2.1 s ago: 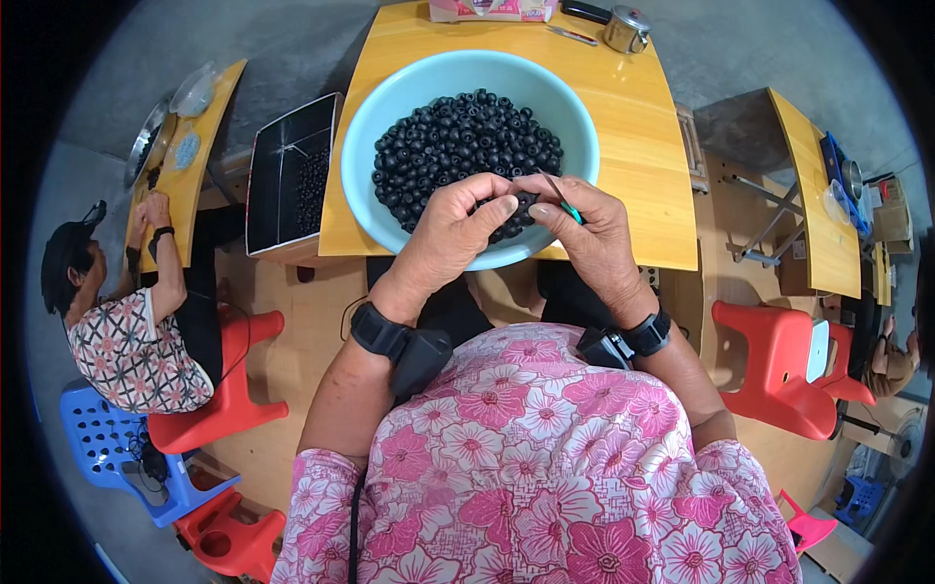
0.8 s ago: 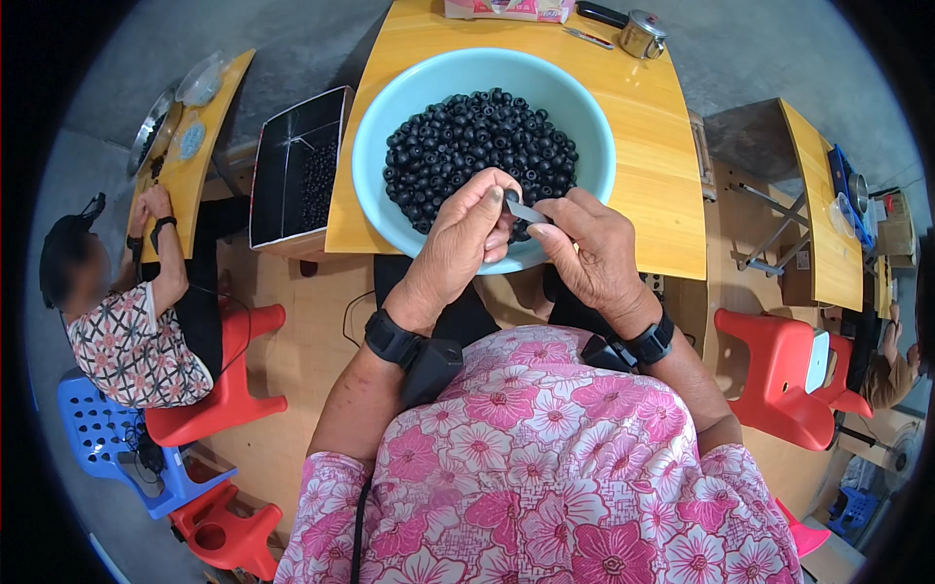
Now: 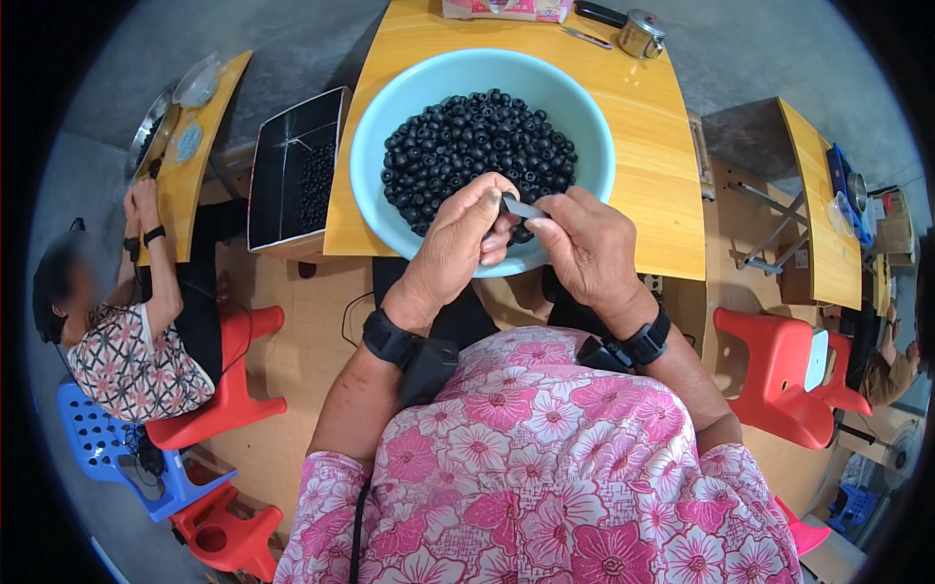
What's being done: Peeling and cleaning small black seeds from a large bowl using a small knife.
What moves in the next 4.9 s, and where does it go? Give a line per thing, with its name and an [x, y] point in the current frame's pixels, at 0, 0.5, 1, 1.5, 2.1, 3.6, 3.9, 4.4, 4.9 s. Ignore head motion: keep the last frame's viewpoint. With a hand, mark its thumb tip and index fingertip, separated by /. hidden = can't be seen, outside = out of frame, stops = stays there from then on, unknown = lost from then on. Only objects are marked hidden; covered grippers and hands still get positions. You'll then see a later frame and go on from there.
small knife with green handle: [542, 216] [567, 205] [549, 216] [557, 223] [543, 208] [550, 217] [550, 220] [545, 223] [540, 207]
right hand: [534, 222]/[541, 216] [525, 212]/[528, 177] [530, 212]/[523, 185] [541, 218]/[537, 200] [531, 215]/[541, 208] [537, 211]/[526, 184] [538, 211]/[529, 190] [515, 237]/[528, 207] [528, 214]/[541, 206]

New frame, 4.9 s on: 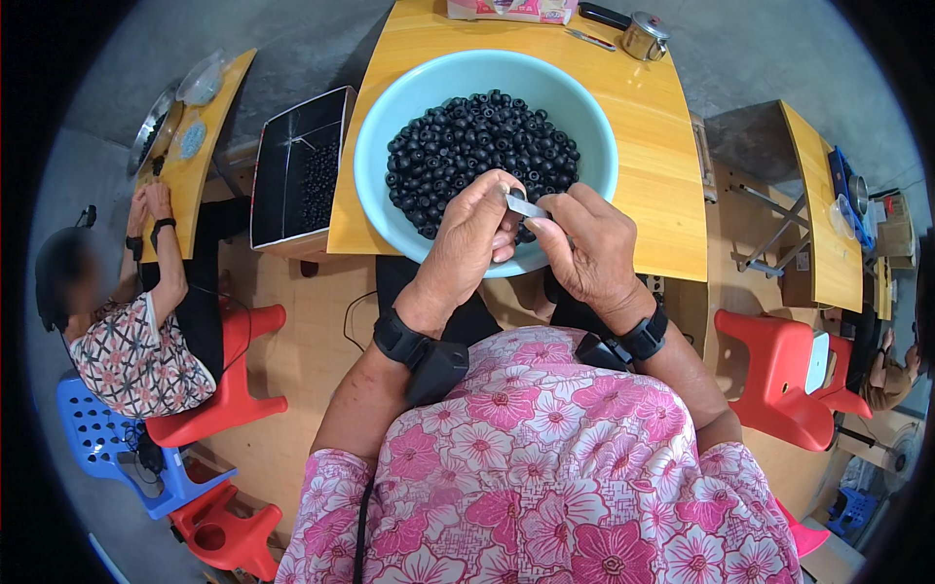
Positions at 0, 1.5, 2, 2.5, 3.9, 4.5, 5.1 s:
small knife with green handle: [544, 215] [542, 215] [543, 216] [573, 215] [567, 207] [555, 211] [530, 219]
right hand: [531, 222]/[544, 213] [533, 223]/[543, 214] [534, 223]/[544, 217] [531, 215]/[538, 189] [523, 213]/[532, 190] [513, 221]/[534, 210] [517, 232]/[529, 214]

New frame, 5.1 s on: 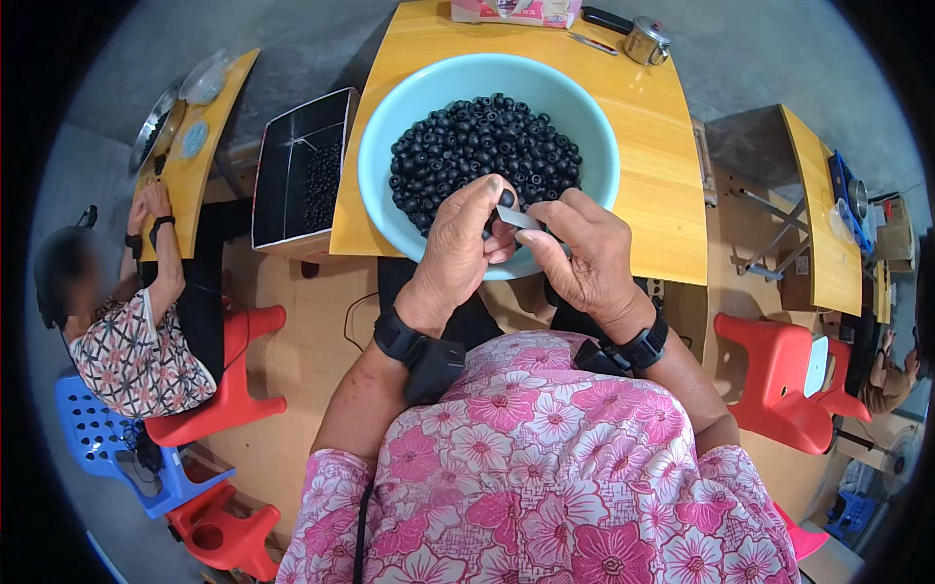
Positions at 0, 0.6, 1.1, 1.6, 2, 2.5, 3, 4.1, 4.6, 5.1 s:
small knife with green handle: [535, 225] [536, 221] [537, 214] [529, 200] [546, 174] [560, 203] [538, 216] [607, 190] [602, 193] [594, 202]
left hand: [489, 176]/[508, 214] [490, 175]/[511, 213] [489, 173]/[512, 207] [485, 167]/[493, 200] [489, 167]/[503, 203] [494, 170]/[518, 190] [493, 172]/[516, 192] [501, 221]/[504, 212] [502, 233]/[504, 220] [524, 198]/[526, 188]
right hand: [522, 238]/[533, 219] [523, 232]/[533, 215] [525, 224]/[535, 211] [522, 209]/[531, 206] [546, 187]/[550, 185] [520, 206]/[520, 172] [528, 215]/[517, 180] [564, 191]/[563, 177] [561, 193]/[559, 181] [555, 201]/[554, 182]

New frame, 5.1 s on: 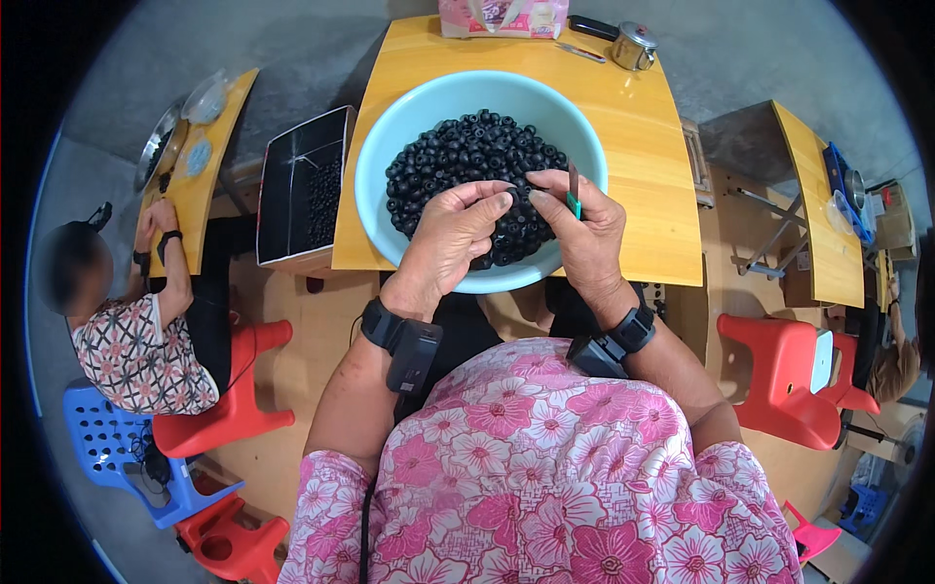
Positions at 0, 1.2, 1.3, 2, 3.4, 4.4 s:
small knife with green handle: [574, 197] [544, 188] [543, 187] [557, 183] [510, 204] [558, 192]
small round black seed: [516, 194] [507, 191] [506, 190] [499, 182] [487, 191] [497, 192]
left hand: [507, 198]/[510, 190] [502, 197]/[511, 184] [502, 197]/[510, 185] [495, 183]/[504, 183] [476, 185]/[495, 188] [484, 182]/[502, 199]
right hand: [536, 199]/[534, 181] [513, 202]/[505, 182] [513, 201]/[506, 182] [527, 191]/[528, 184] [508, 212]/[516, 209] [525, 196]/[526, 184]

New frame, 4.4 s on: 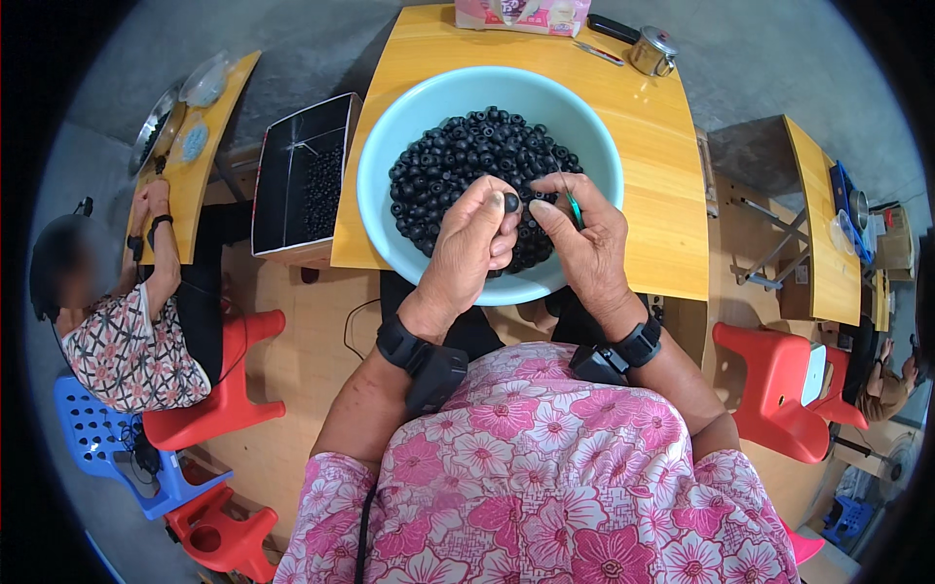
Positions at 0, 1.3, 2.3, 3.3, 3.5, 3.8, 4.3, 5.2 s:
small knife with green handle: [573, 204] [532, 221] [534, 222] [533, 216] [530, 219] [533, 219] [544, 238] [546, 252]
small round black seed: [510, 201] [507, 199] [511, 206] [505, 204] [506, 206] [506, 206] [517, 216] [519, 235]
left hand: [497, 190]/[515, 208] [493, 185]/[511, 205] [499, 194]/[517, 209] [488, 185]/[514, 206] [492, 188]/[516, 204] [493, 190]/[518, 207] [498, 199]/[524, 226] [502, 214]/[526, 246]
right hand: [538, 207]/[540, 193] [527, 231]/[529, 225] [527, 228]/[533, 228] [530, 227]/[533, 225] [527, 230]/[533, 228] [527, 231]/[532, 226] [535, 250]/[540, 238] [540, 264]/[539, 252]

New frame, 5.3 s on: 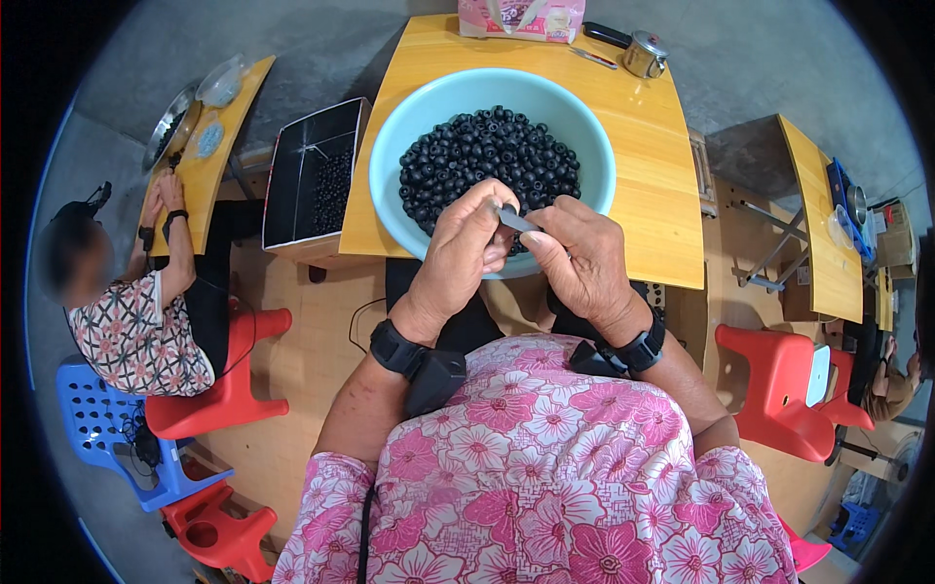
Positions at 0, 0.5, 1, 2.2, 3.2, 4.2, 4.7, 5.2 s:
small knife with green handle: [532, 228] [569, 221] [559, 235] [568, 210] [564, 210] [540, 213] stops
small round black seed: [507, 210] [511, 211] [521, 211] [524, 215] [530, 209] [511, 199] stops
left hand: [490, 192]/[513, 223] [498, 195]/[515, 216] [505, 199]/[526, 217] [504, 198]/[521, 207] [513, 204]/[538, 198] [497, 202]/[517, 192] stops
right hand: [529, 237]/[527, 232] [527, 230]/[533, 197] [535, 231]/[536, 206] [528, 230]/[522, 199] [535, 216]/[520, 192] [534, 220]/[536, 215] stops

